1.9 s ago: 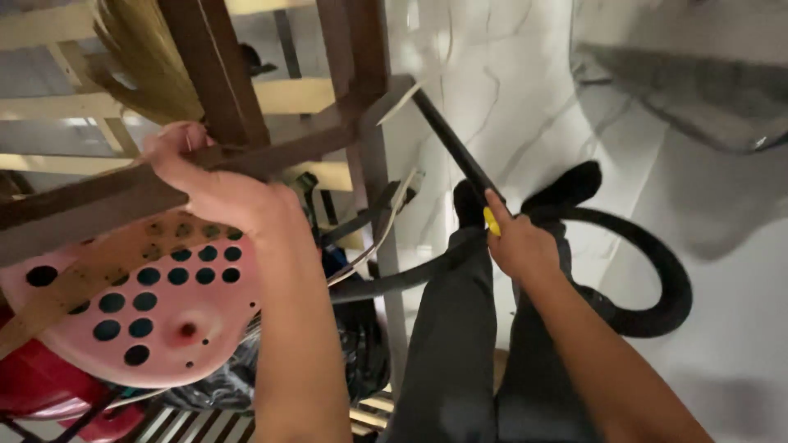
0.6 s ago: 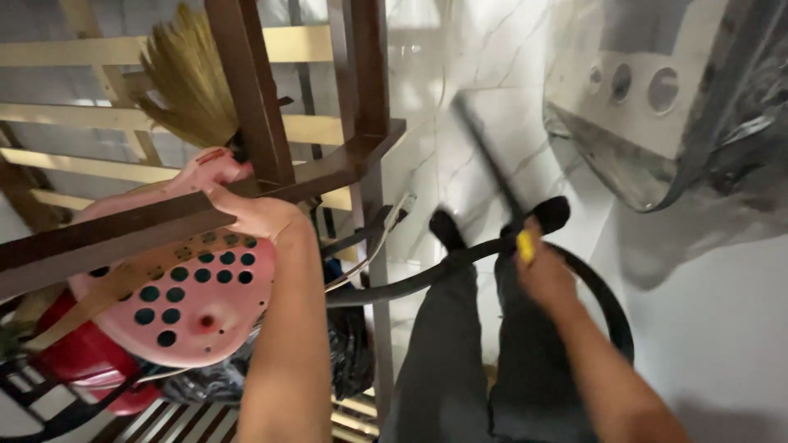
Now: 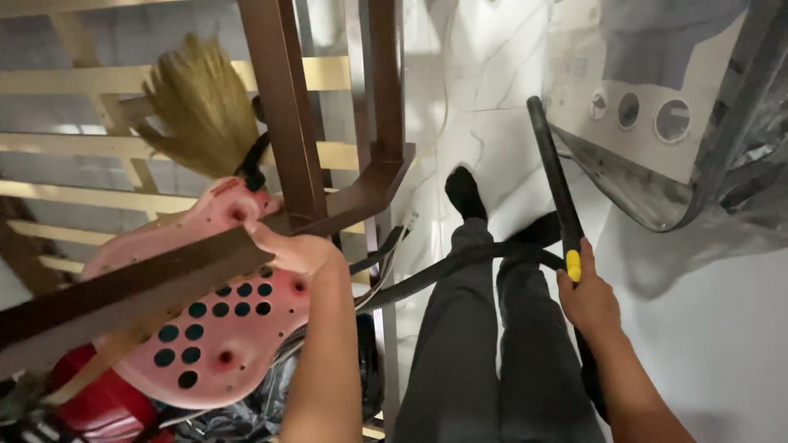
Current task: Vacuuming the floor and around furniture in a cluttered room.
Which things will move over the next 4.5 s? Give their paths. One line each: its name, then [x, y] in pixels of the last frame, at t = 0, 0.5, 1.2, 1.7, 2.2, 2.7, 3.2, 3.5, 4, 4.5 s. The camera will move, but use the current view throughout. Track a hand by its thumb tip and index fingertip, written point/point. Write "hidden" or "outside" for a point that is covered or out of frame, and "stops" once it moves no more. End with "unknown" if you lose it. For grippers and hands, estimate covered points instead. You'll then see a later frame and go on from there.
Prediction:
black vacuum wand with yellow button and hose: [569, 228] [576, 98] [555, 202] [574, 184] [592, 168] outside outside outside outside outside
brown paper envelope: hidden outside outside outside outside [447, 24] outside outside outside outside
left hand: [248, 224]/[264, 202] [268, 226]/[267, 219] [341, 224]/[346, 227] outside outside [428, 51]/[425, 42] outside outside outside outside
right hand: [561, 275]/[591, 239] [558, 153]/[594, 113] [553, 273]/[584, 225] unknown

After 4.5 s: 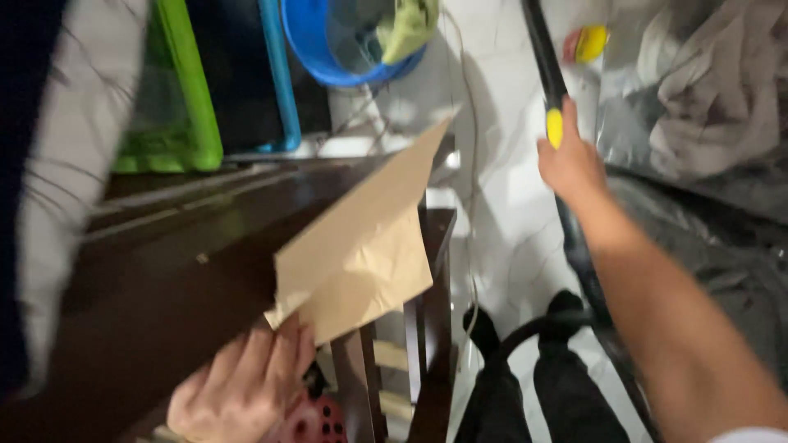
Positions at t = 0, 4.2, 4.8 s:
black vacuum wand with yellow button and hose: [553, 86] hidden [551, 214]
brown paper envelope: [363, 252] [340, 82] [315, 136]
left hand: [297, 322]/[280, 318] [321, 305]/[329, 244] outside/[323, 313]

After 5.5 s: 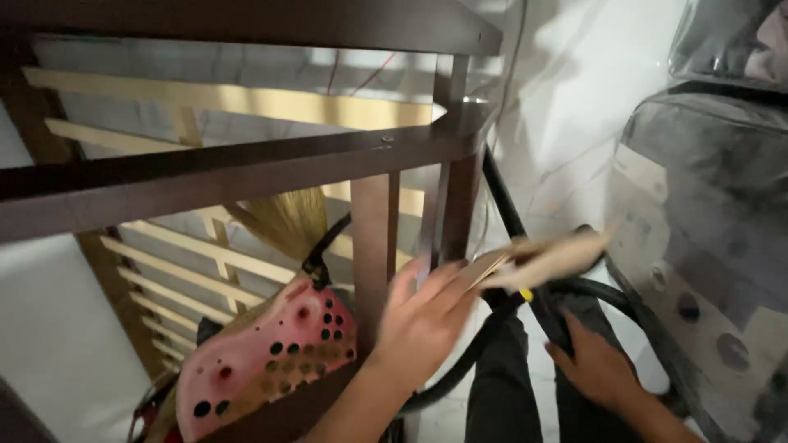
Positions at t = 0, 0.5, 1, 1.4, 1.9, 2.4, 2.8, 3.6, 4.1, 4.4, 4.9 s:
black vacuum wand with yellow button and hose: [512, 224] [493, 237] [490, 193] [394, 90] [389, 87] [521, 157] [546, 200] [579, 279] [549, 223] [549, 230] [551, 235]
brown paper envelope: [544, 261] [451, 253] [451, 258] [450, 258] [450, 259] [453, 249] [461, 251] [593, 247] [731, 31] hidden hidden
left hand: [465, 308]/[473, 289] [416, 329]/[419, 314] [416, 332]/[417, 323] [413, 325]/[414, 326] [408, 328]/[415, 324] [414, 329]/[417, 318] [419, 324]/[425, 311] [520, 356]/[543, 333] outside [604, 65]/[546, 32] [556, 138]/[557, 150]
right hand: [547, 344]/[567, 309] [490, 247]/[501, 217] [493, 211]/[499, 185] [468, 178]/[475, 175] [471, 187]/[472, 183] [511, 224]/[528, 220] [556, 299]/[580, 277] [585, 336]/[608, 310] [570, 324]/[581, 306] [571, 333]/[587, 308] [585, 341]/[601, 310]

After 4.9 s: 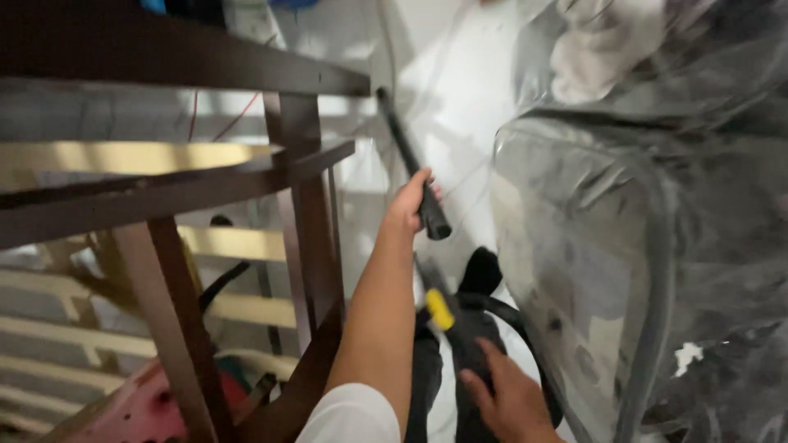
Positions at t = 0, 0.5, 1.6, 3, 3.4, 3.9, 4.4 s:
black vacuum wand with yellow button and hose: [431, 265] [445, 267] [449, 297] [482, 314] [474, 313] [457, 316] [454, 239]
left hand: [427, 169]/[432, 180] [426, 201]/[430, 211] [413, 223]/[433, 232] [431, 238]/[465, 244] [438, 230]/[460, 252] [432, 254]/[457, 275] [159, 306]/[124, 290]
right hand: [469, 374]/[482, 336] [502, 403]/[516, 381] [526, 435]/[501, 427] outside outside [479, 408]/[514, 350] [447, 280]/[472, 237]

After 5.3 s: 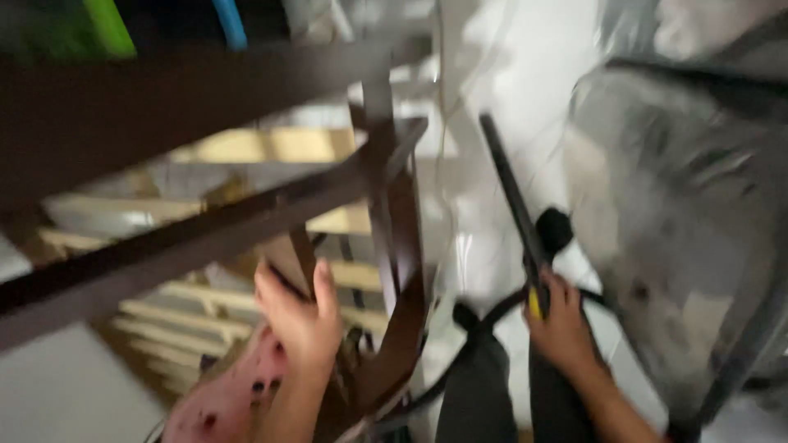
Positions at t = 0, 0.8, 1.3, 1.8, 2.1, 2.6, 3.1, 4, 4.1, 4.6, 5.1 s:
black vacuum wand with yellow button and hose: [532, 252] [503, 307] [499, 282] [484, 265] [475, 267] [464, 218] [436, 222] [468, 202] [459, 197] [447, 147] [437, 223]
left hand: [323, 265]/[267, 253] [307, 253]/[260, 239] [285, 248]/[259, 228] [283, 253]/[277, 243] [291, 257]/[278, 243] [282, 254]/[223, 246] [318, 261]/[267, 248] [331, 255]/[286, 241] [331, 257]/[283, 242] [327, 260]/[286, 245] [322, 257]/[286, 244]
right hand: [526, 309]/[547, 268] [505, 355]/[513, 313] [490, 328]/[499, 292] [481, 304]/[484, 267] [478, 308]/[478, 270] [465, 263]/[465, 226] [439, 251]/[440, 212] [414, 192]/[414, 185] [414, 175]/[412, 168] [450, 170]/[448, 154] [446, 256]/[444, 221]

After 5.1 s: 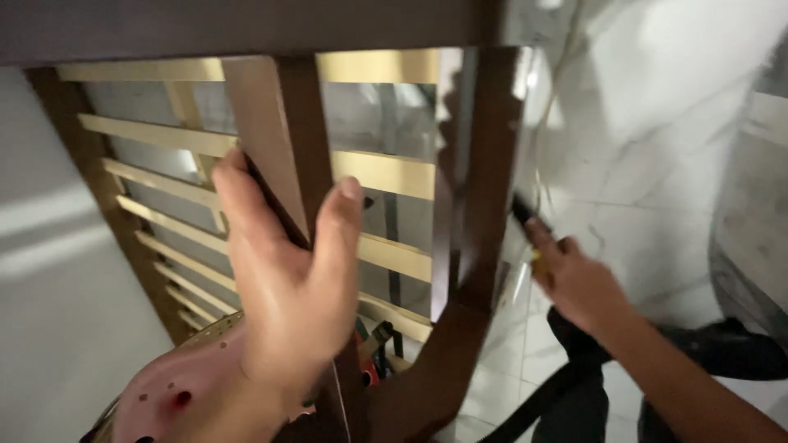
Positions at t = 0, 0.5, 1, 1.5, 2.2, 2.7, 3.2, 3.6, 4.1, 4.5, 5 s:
black vacuum wand with yellow button and hose: [526, 219] [742, 419] outside outside [550, 245] [473, 140] [522, 152] [543, 168] [658, 153] [609, 187] [589, 326]
left hand: [344, 189]/[283, 153] [440, 231]/[289, 202] outside outside [504, 113]/[446, 74] [520, 112]/[459, 77] [531, 108]/[465, 69] [533, 107]/[466, 70] [524, 107]/[460, 65] [519, 112]/[462, 72] [519, 117]/[465, 74]
right hand: [531, 268]/[538, 218] outside outside outside [553, 269]/[558, 233] [480, 162]/[479, 138] [522, 183]/[533, 153] [545, 196]/[557, 166] [650, 176]/[679, 147] [597, 217]/[630, 185] [595, 381]/[614, 346]

